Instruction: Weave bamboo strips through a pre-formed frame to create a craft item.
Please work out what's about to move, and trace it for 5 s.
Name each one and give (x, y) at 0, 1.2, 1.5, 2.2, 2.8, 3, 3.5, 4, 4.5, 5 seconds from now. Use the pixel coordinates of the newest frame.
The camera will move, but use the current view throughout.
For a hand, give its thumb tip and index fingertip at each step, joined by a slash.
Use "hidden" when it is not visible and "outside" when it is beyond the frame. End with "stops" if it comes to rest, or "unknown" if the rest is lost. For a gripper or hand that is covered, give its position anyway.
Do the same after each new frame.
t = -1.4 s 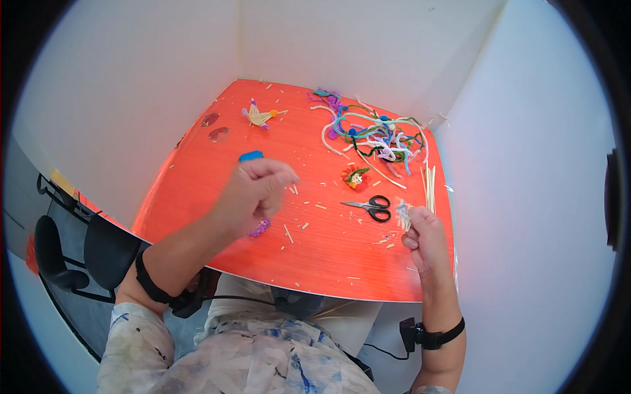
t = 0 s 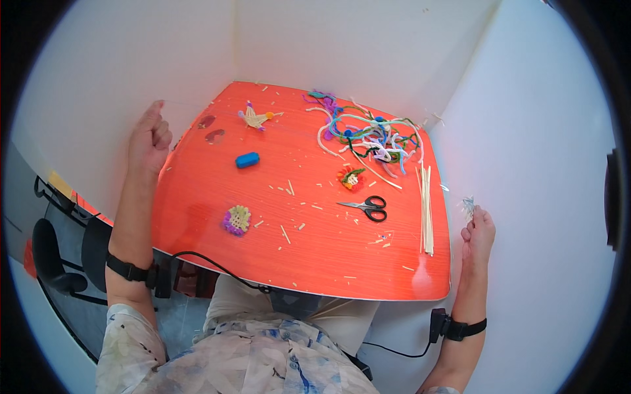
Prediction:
small woven bamboo lattice: (467, 207) (391, 222) (395, 225) (399, 229) (412, 209) (405, 205) stops
left hand: (160, 107)/(166, 104) (357, 217)/(350, 227) (346, 225)/(339, 231) (328, 191)/(321, 201) (301, 152)/(296, 168) (311, 147)/(308, 164) (342, 151)/(339, 169) (320, 164)/(329, 171) (228, 177)/(233, 173) (245, 220)/(240, 203)
right hand: (477, 205)/(475, 215) (404, 215)/(406, 229) (405, 217)/(407, 231) (411, 222)/(413, 233) (422, 211)/(418, 217) (422, 211)/(422, 211) (356, 218)/(356, 216) (404, 212)/(398, 216) (532, 209)/(523, 202) (358, 233)/(358, 232)

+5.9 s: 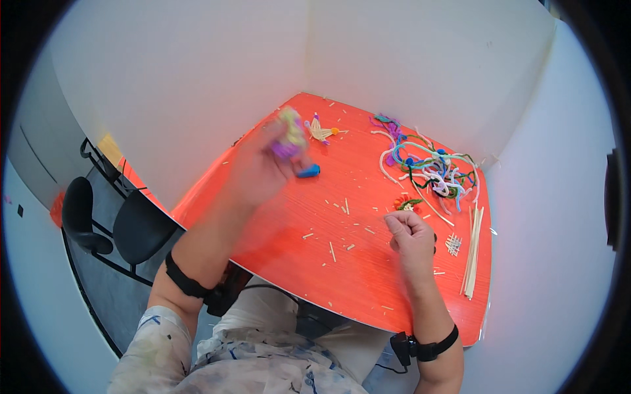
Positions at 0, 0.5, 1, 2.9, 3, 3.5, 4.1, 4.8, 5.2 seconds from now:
yellow and purple woven craft piece: (289, 134) (380, 224) (381, 217) (375, 213) (376, 214) (375, 208) (384, 213) (343, 156) (324, 143)
left hand: (275, 124)/(294, 121) (373, 218)/(379, 221) (376, 218)/(380, 219) (376, 223)/(373, 218) (376, 224)/(375, 220) (369, 216)/(375, 209) (375, 222)/(375, 218) (312, 154)/(323, 153) (289, 130)/(304, 126)
right hand: (388, 219)/(387, 220) (398, 223)/(395, 224) (401, 225)/(400, 227) (410, 225)/(411, 223) (409, 225)/(410, 224) (410, 223)/(410, 223) (411, 225)/(411, 227) (430, 214)/(430, 218) (419, 217)/(418, 219)

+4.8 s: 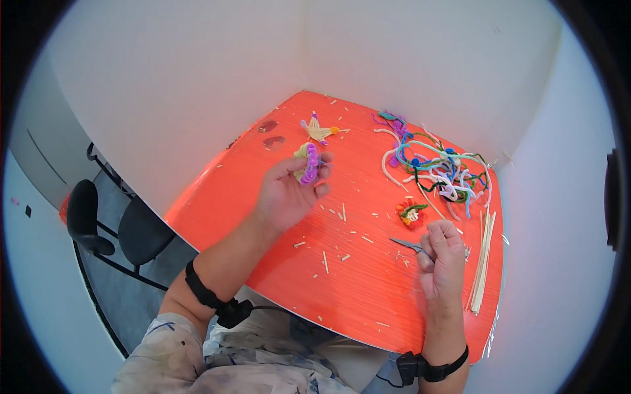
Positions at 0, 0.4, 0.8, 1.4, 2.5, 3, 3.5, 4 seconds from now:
yellow and purple woven craft piece: (308, 164) (284, 139) (300, 145) (364, 236) (263, 184) (282, 194) (296, 197) (349, 226)
left hand: (302, 156)/(314, 155) (275, 131)/(292, 126) (291, 138)/(314, 137) (364, 226)/(371, 235) (255, 178)/(262, 185) (272, 184)/(282, 188) (289, 188)/(299, 189) (343, 215)/(356, 217)
right hand: (435, 223)/(436, 228) (423, 226)/(422, 229) (369, 275)/(367, 270) (387, 249)/(388, 243) (452, 217)/(452, 205) (456, 218)/(458, 208) (456, 220)/(457, 218) (454, 216)/(433, 204)

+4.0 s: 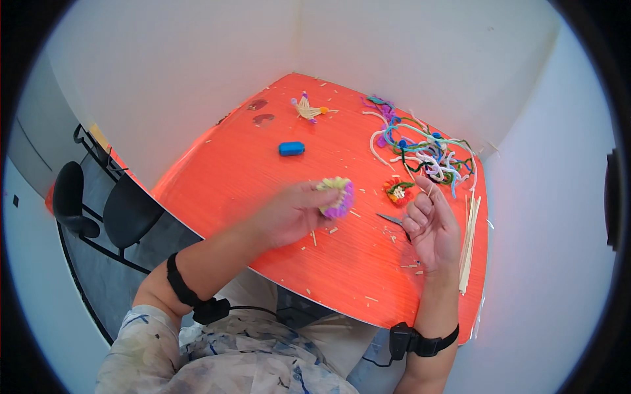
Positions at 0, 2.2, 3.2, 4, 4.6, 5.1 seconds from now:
yellow and purple woven craft piece: (336, 197) (336, 202) (358, 204) (329, 187) (334, 204) (338, 212)
left hand: (331, 185)/(344, 188) (334, 192)/(346, 202) (359, 195)/(368, 205) (327, 173)/(338, 180) (336, 198)/(344, 203) (341, 206)/(349, 211)
right hand: (439, 191)/(419, 179) (453, 193)/(441, 188) (371, 224)/(367, 216) (404, 202)/(405, 202) (421, 200)/(419, 197) (422, 204)/(420, 201)

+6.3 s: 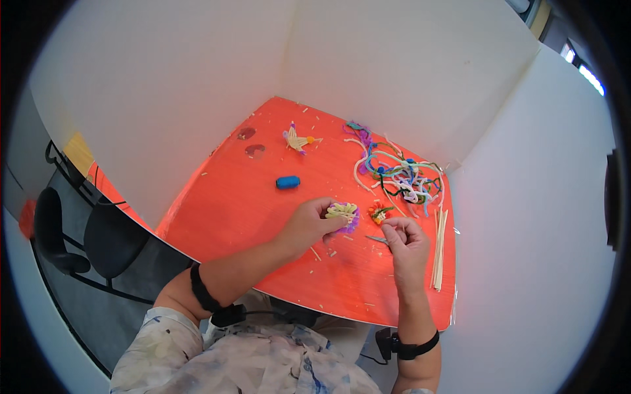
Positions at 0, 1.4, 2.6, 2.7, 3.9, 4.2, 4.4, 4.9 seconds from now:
threaded sewing needle: (382, 226) (352, 230) (372, 233) (371, 234) (358, 237) (357, 237) (355, 237) (349, 239)
left hand: (346, 218)/(345, 218) (343, 228)/(344, 223) (341, 229)/(344, 218) (341, 229)/(344, 218) (343, 233)/(345, 224) stops
right hand: (385, 227)/(386, 224) (354, 234)/(355, 226) (379, 234)/(377, 234) (380, 234)/(378, 234) (357, 241)/(359, 236) (357, 240)/(359, 235) (356, 240)/(359, 235) (351, 244)/(353, 237)

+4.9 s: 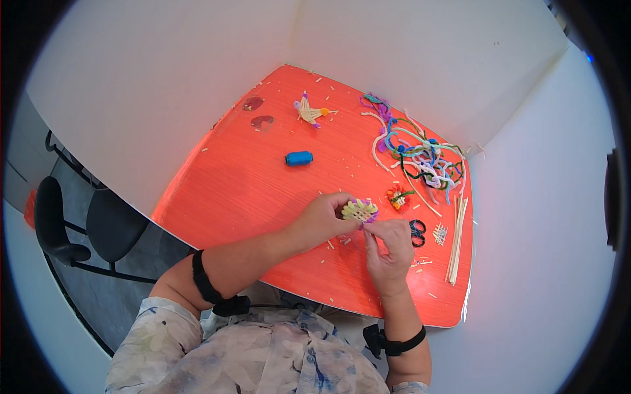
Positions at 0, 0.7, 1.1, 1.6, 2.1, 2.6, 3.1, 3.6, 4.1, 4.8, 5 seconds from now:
yellow and purple woven craft piece: (360, 212) (361, 212) (366, 222) (367, 225) (369, 235) (370, 229) (361, 220) (359, 210) (349, 180) (353, 153) (337, 131)
threaded sewing needle: (366, 229) (408, 225) (383, 232) (387, 229) (391, 231) (395, 233) (409, 232) hidden hidden hidden hidden
left hand: (361, 223)/(363, 214) (361, 225)/(366, 212) (367, 235)/(372, 211) (367, 236)/(364, 228) (368, 242)/(367, 225) (369, 239)/(368, 230) (364, 228)/(364, 221) (362, 215)/(364, 210) (353, 188)/(354, 183) (356, 159)/(360, 161) (343, 135)/(347, 138)
right hand: (368, 234)/(371, 227) (414, 224)/(416, 220) (375, 235)/(373, 226) (380, 231)/(379, 226) (373, 241)/(370, 236) (393, 235)/(393, 233) (409, 233)/(408, 231) (458, 241)/(453, 244) (498, 263)/(491, 270) (387, 247)/(381, 239) (379, 252)/(376, 238)

